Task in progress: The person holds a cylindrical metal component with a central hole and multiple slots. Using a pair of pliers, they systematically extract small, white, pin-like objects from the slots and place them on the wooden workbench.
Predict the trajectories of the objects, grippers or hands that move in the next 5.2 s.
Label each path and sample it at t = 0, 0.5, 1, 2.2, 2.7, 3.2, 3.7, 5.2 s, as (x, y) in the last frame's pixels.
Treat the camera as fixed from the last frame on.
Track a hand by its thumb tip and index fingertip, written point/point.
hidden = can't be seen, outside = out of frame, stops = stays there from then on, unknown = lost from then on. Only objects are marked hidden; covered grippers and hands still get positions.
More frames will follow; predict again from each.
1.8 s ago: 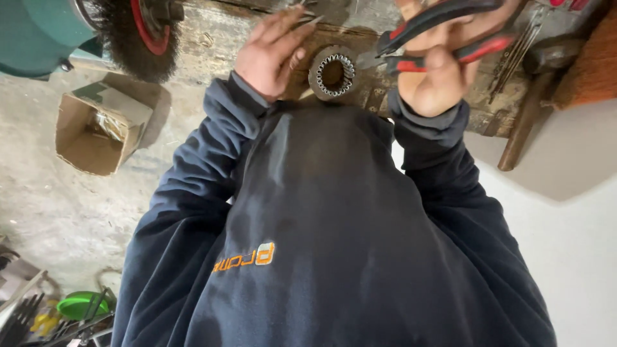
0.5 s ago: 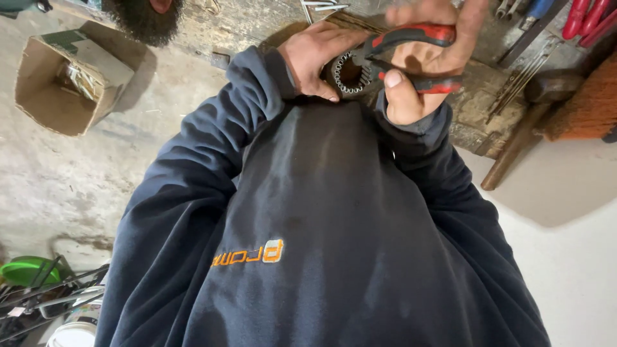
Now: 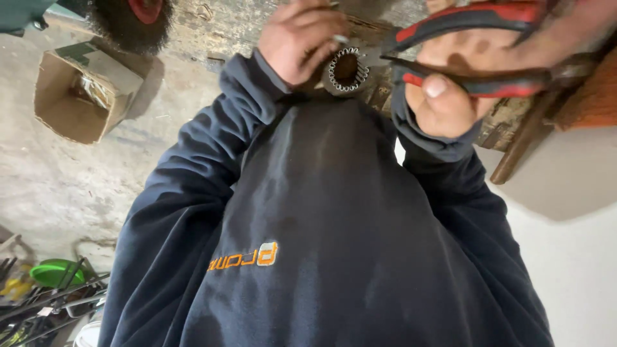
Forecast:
red and black pliers: (453, 50) (395, 49) (422, 86) (411, 85) (367, 74) (408, 85) (425, 63) (388, 75)
left hand: (336, 56)/(344, 28) (339, 90)/(349, 35) (341, 80)/(353, 44) (332, 69)/(339, 51) (333, 93)/(346, 47) (328, 69)/(336, 55) (340, 104)/(360, 35) (323, 96)/(353, 47)
right hand: (429, 82)/(526, 12) (386, 74)/outside (402, 92)/(480, 74) (396, 112)/(487, 91) (360, 95)/(391, 74) (398, 110)/(469, 96) (407, 84)/(501, 33) (379, 82)/(412, 51)

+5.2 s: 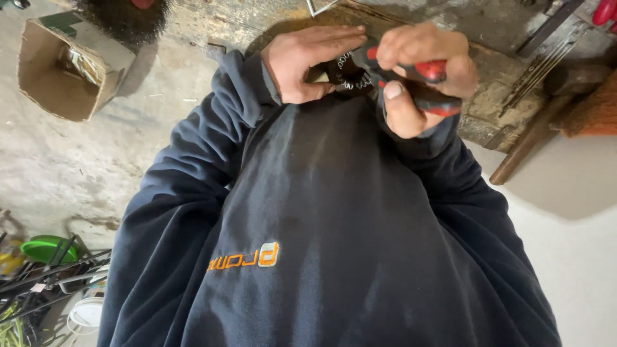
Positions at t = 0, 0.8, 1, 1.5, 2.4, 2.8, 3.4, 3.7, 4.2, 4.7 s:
red and black pliers: (400, 72) (398, 75) (394, 75) (427, 96) (385, 86) (453, 95) (453, 70) (451, 80) (420, 65) (394, 72)
slotted metal cylinder: (352, 72) (352, 73) (352, 74) (350, 74) (349, 70) (352, 71) (354, 58) (337, 72) (352, 66) (350, 69)
left hand: (327, 89)/(361, 38) (336, 59)/(352, 41) (336, 63)/(352, 43) (334, 50)/(342, 36) (331, 69)/(345, 44) (342, 62)/(353, 44) (346, 94)/(384, 19) (315, 94)/(387, 28) (327, 90)/(348, 34) (327, 90)/(349, 38)
right hand: (389, 79)/(430, 49) (388, 97)/(455, 72) (381, 83)/(433, 51) (408, 110)/(519, 116) (374, 86)/(430, 83) (440, 111)/(610, 113) (430, 97)/(489, 41) (416, 111)/(467, 53) (397, 93)/(505, 40) (375, 76)/(418, 31)

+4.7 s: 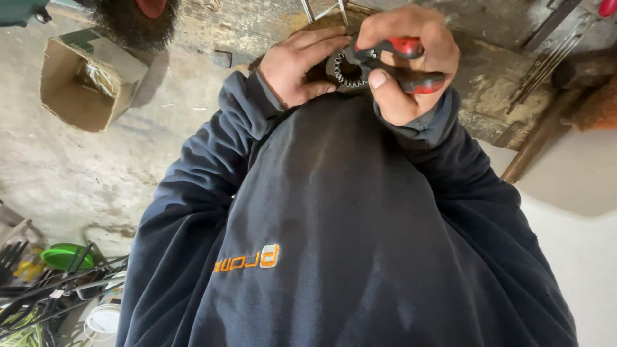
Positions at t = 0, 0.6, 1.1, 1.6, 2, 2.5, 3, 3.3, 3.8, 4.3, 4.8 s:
red and black pliers: (390, 64) (431, 77) (381, 64) (438, 79) (379, 74) (374, 75) (422, 82) (373, 72) (357, 67) (350, 66) (396, 78)
slotted metal cylinder: (350, 68) (352, 71) (347, 73) (342, 75) (342, 75) (338, 75) (336, 75) (336, 75) (335, 75) stops
left hand: (329, 91)/(347, 38) (315, 43)/(317, 12) (319, 62)/(333, 38) (330, 58)/(337, 37) (316, 54)/(327, 30) (317, 65)/(325, 40) (330, 71)/(337, 54) (309, 47)/(319, 15) (316, 66)/(320, 39) (314, 67)/(318, 40) (320, 73)/(330, 50)
right hand: (372, 71)/(409, 20) (414, 94)/(549, 60) (372, 84)/(419, 25) (412, 95)/(520, 59) (372, 94)/(392, 31) (358, 83)/(380, 53) (405, 93)/(501, 59) (370, 91)/(409, 35) (353, 81)/(370, 37) (348, 79)/(355, 36) (380, 91)/(415, 76)

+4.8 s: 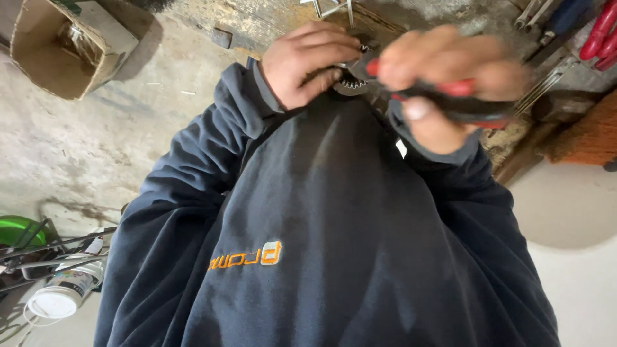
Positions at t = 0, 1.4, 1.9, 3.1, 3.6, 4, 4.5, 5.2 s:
red and black pliers: (429, 89) (401, 78) (390, 67) (422, 97) (396, 82) (389, 70) (435, 100) (392, 76)
left hand: (335, 69)/(350, 47) (322, 87)/(370, 37) (327, 96)/(359, 43) (338, 88)/(355, 55) (325, 66)/(344, 30) (329, 81)/(348, 53) (330, 78)/(348, 59) (324, 81)/(342, 59)
right hand: (407, 99)/(452, 91) (391, 92)/(427, 57) (380, 82)/(410, 49) (397, 107)/(442, 102) (389, 102)/(425, 77) (383, 88)/(407, 58) (414, 116)/(481, 106) (381, 91)/(408, 66)

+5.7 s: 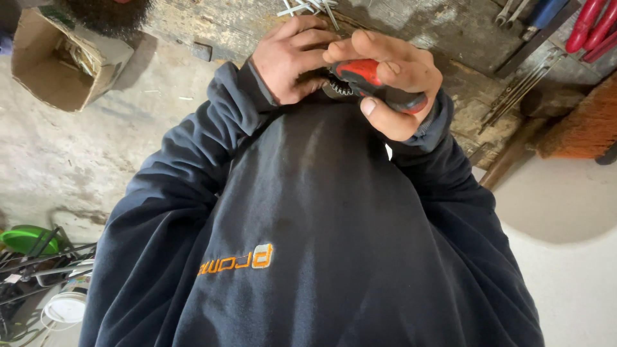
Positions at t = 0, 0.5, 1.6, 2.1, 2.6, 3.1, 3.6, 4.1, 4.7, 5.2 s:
red and black pliers: (374, 82) (386, 100) (394, 95) (367, 86) (375, 97) (475, 109) (421, 129) (413, 126) (492, 124) (389, 98)
slotted metal cylinder: (340, 79) (335, 80) (338, 73) (330, 76) (330, 76) (344, 75) (340, 81) (349, 79) (373, 66) (373, 66)
left hand: (319, 85)/(340, 55) (322, 86)/(337, 62) (303, 47)/(315, 19) (313, 84)/(330, 62) (313, 84)/(330, 64) (318, 61)/(326, 49) (309, 88)/(374, 65) (324, 101)/(378, 60) (371, 123)/(414, 58) (348, 98)/(387, 67)
right hand: (369, 98)/(381, 81) (362, 98)/(370, 88) (386, 114)/(421, 100) (366, 99)/(368, 83) (359, 95)/(360, 84) (460, 132)/(537, 133) (480, 136)/(477, 116) (426, 119)/(454, 88) (519, 152)/(547, 96) (383, 130)/(418, 79)

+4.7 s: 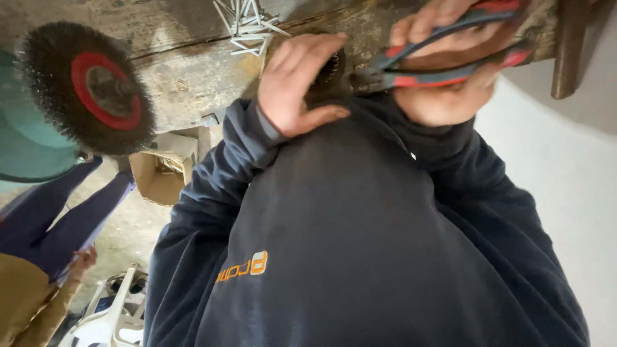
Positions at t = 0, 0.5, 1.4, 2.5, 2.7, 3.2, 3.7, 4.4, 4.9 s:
red and black pliers: (439, 56) (340, 83) (409, 88) (348, 80) (348, 74) (344, 78) (340, 86) (341, 86) (353, 85)
slotted metal cylinder: (326, 69) (326, 69) (300, 77) (296, 56) (298, 55) (296, 55) (288, 75) (286, 72) (291, 76)
left hand: (342, 112)/(335, 39) (309, 101)/(322, 59) (297, 105)/(308, 51) (306, 84)/(292, 18) (306, 82)/(293, 16) (304, 87)/(294, 17) (286, 75)/(285, 60) (287, 90)/(287, 54) (261, 73)/(255, 64)
right hand: (482, 70)/outside (352, 114)/(351, 54) (398, 118)/(398, 75) (361, 93)/(380, 58) (355, 87)/(377, 53) (360, 89)/(366, 74) (356, 103)/(362, 68) (364, 102)/(360, 71) (372, 96)/(375, 62)

